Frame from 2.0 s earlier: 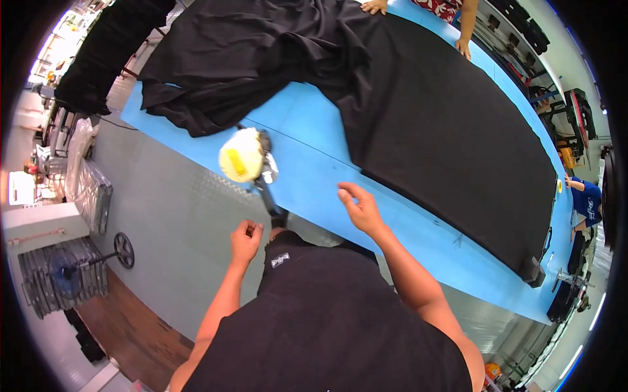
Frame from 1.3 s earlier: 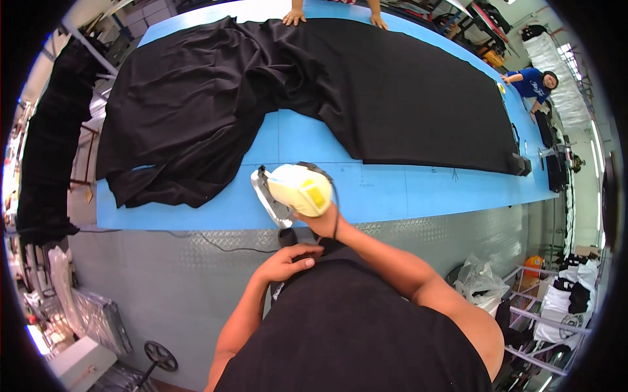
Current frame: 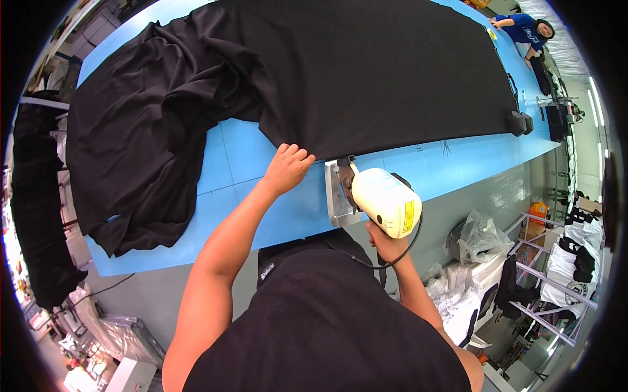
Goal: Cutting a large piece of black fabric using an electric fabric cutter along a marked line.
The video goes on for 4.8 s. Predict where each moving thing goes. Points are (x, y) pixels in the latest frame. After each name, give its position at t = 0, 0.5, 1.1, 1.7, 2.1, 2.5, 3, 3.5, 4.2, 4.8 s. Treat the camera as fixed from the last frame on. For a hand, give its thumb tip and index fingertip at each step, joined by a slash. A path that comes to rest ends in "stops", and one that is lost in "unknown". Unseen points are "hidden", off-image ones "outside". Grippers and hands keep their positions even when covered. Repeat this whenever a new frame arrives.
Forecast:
yellow electric fabric cutter: (378, 199) (369, 161) (344, 46) outside outside (393, 3) (282, 235) (238, 238) (245, 243) (245, 243)
long black fabric: (226, 83) (217, 85) (205, 88) (192, 84) (184, 87) (144, 118) stops
left hand: (307, 164)/(309, 160) (308, 168)/(314, 161) (299, 179)/(302, 172) (295, 200)/(296, 193) (291, 202)/(288, 190) (280, 228)/(273, 217) (247, 298)/(242, 291) (316, 270)/(313, 262) (323, 150)/(316, 162) (323, 160)/(314, 171)
right hand: (367, 223)/(368, 223) (358, 186)/(359, 186) (332, 73)/(331, 72) outside outside (382, 37)/(382, 28) (296, 252)/(287, 236) (254, 249)/(247, 228) (390, 125)/(393, 106) (364, 134)/(368, 106)

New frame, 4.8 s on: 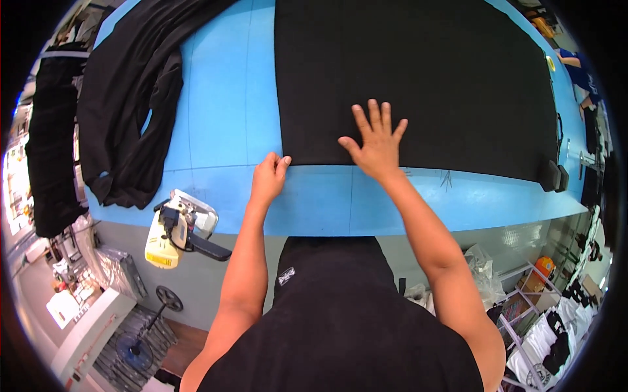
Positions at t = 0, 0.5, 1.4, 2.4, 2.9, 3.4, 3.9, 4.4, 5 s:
long black fabric: (132, 83) (132, 83) (132, 83) (132, 83) (132, 83) (132, 83) (505, 81) (502, 87) (507, 87)
black hex dumbbell: (554, 176) (554, 176) (554, 176) (554, 176) (554, 176) (554, 176) (545, 176) (554, 203) (559, 207)
left hand: (289, 158)/(278, 167) (330, 133)/(320, 109) (290, 32)/(301, 38) (449, 192)/(439, 185) (506, 195)/(499, 188) (507, 152)/(509, 143) (501, 150)/(501, 135) (495, 147)/(492, 134) (496, 145)/(494, 145)
right hand: (342, 139)/(356, 106) (389, 138)/(413, 120) (458, 177)/(471, 170) (514, 173)/(515, 156) (557, 193)/(560, 182) (561, 198)/(564, 192) (538, 177)/(538, 169) (548, 206)/(545, 201) (557, 187)/(555, 183)

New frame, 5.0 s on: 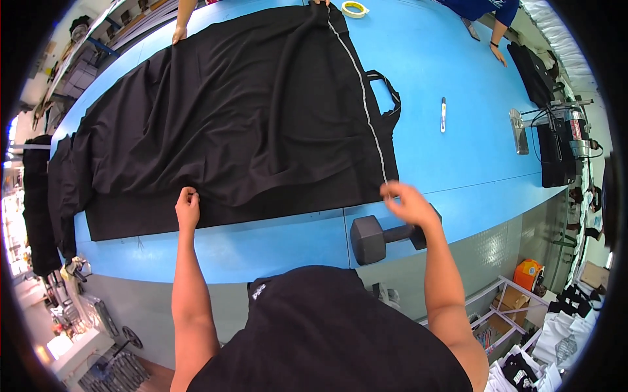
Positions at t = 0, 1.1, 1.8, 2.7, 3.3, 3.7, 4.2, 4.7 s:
long black fabric: (206, 118) (198, 123) (209, 126) (219, 134) (210, 136) (210, 139) (210, 117) (210, 117)
left hand: (196, 192)/(194, 193) (145, 213)/(144, 208) (169, 201)/(169, 199) (186, 221)/(185, 217) (189, 220)/(186, 216) (189, 219)/(185, 214) (202, 198)/(196, 189) (236, 197)/(225, 177)
right hand: (386, 200)/(381, 193) (407, 157)/(407, 154) (368, 161)/(366, 157) (369, 195)/(373, 188) (318, 170)/(334, 146) unknown

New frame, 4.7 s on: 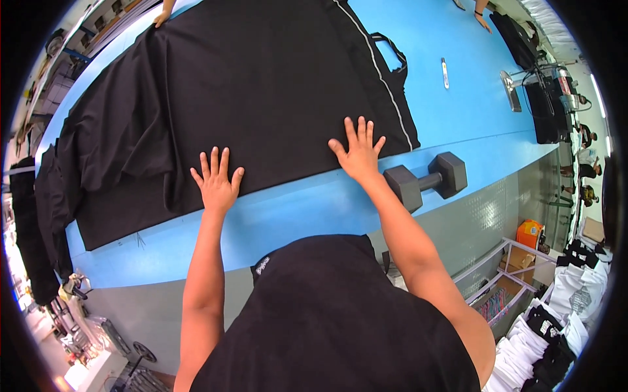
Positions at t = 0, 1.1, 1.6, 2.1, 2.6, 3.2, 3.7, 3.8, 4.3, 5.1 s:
long black fabric: (201, 98) (201, 98) (201, 98) (201, 98) (201, 98) (201, 98) (167, 105) (162, 111) (168, 138) (156, 137)
black hex dumbbell: (427, 182) (427, 182) (427, 182) (420, 183) (346, 147) (328, 155) (337, 151) stops
left hand: (241, 170)/(225, 150) (277, 162)/(259, 141) (286, 154)/(266, 133) (295, 159)/(277, 137) (244, 170)/(224, 154) (160, 184)/(160, 184) (108, 171)/(111, 161) (100, 179)/(102, 165) (105, 219)/(107, 215) (113, 223)/(112, 220)
right hand: (331, 146)/(349, 120) (341, 168)/(329, 137) (400, 144)/(396, 128) (410, 195)/(406, 185) (344, 160)/(336, 151) (339, 145)/(333, 117) (230, 172)/(241, 147) (230, 169)/(238, 144) unknown

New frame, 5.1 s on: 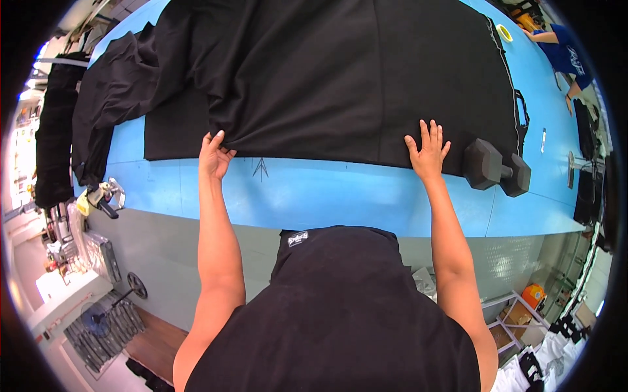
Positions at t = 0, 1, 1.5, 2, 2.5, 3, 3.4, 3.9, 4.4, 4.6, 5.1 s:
long black fabric: (280, 69) (270, 78) (265, 73) (266, 66) (266, 66) (266, 66) (266, 66) (266, 66) (240, 56) (230, 65) (228, 85)
left hand: (221, 132)/(219, 128) (229, 148)/(218, 160) (231, 150)/(219, 162) (246, 130)/(234, 120) (290, 138)/(285, 114) (276, 141)/(268, 118) (281, 142)/(272, 117) (156, 110)/(161, 112) (104, 108)/(107, 103) (80, 143)/(90, 123) (98, 134)/(111, 119)
right hand: (407, 137)/(422, 120) (372, 140)/(393, 120) (312, 137)/(329, 112) (295, 141)/(313, 116) (381, 137)/(404, 123) (392, 132)/(418, 118) (310, 136)/(330, 112) (282, 122)/(304, 105) unknown

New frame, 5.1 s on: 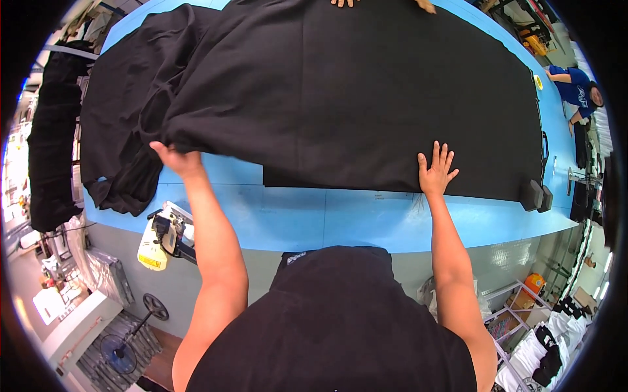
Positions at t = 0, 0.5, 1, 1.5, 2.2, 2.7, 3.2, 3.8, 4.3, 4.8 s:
long black fabric: (304, 93) (313, 103) (313, 105) (298, 109) (288, 108) (289, 102) (302, 90) (302, 90) (302, 90) (277, 82)
left hand: (157, 140)/(179, 118) (279, 144)/(260, 144) (253, 169)/(252, 179) (254, 177)/(252, 187) (258, 176)/(261, 189) (260, 179)/(259, 192) (289, 152)/(285, 138) (306, 165)/(295, 140) (309, 164)/(299, 139) (245, 137)/(243, 134)

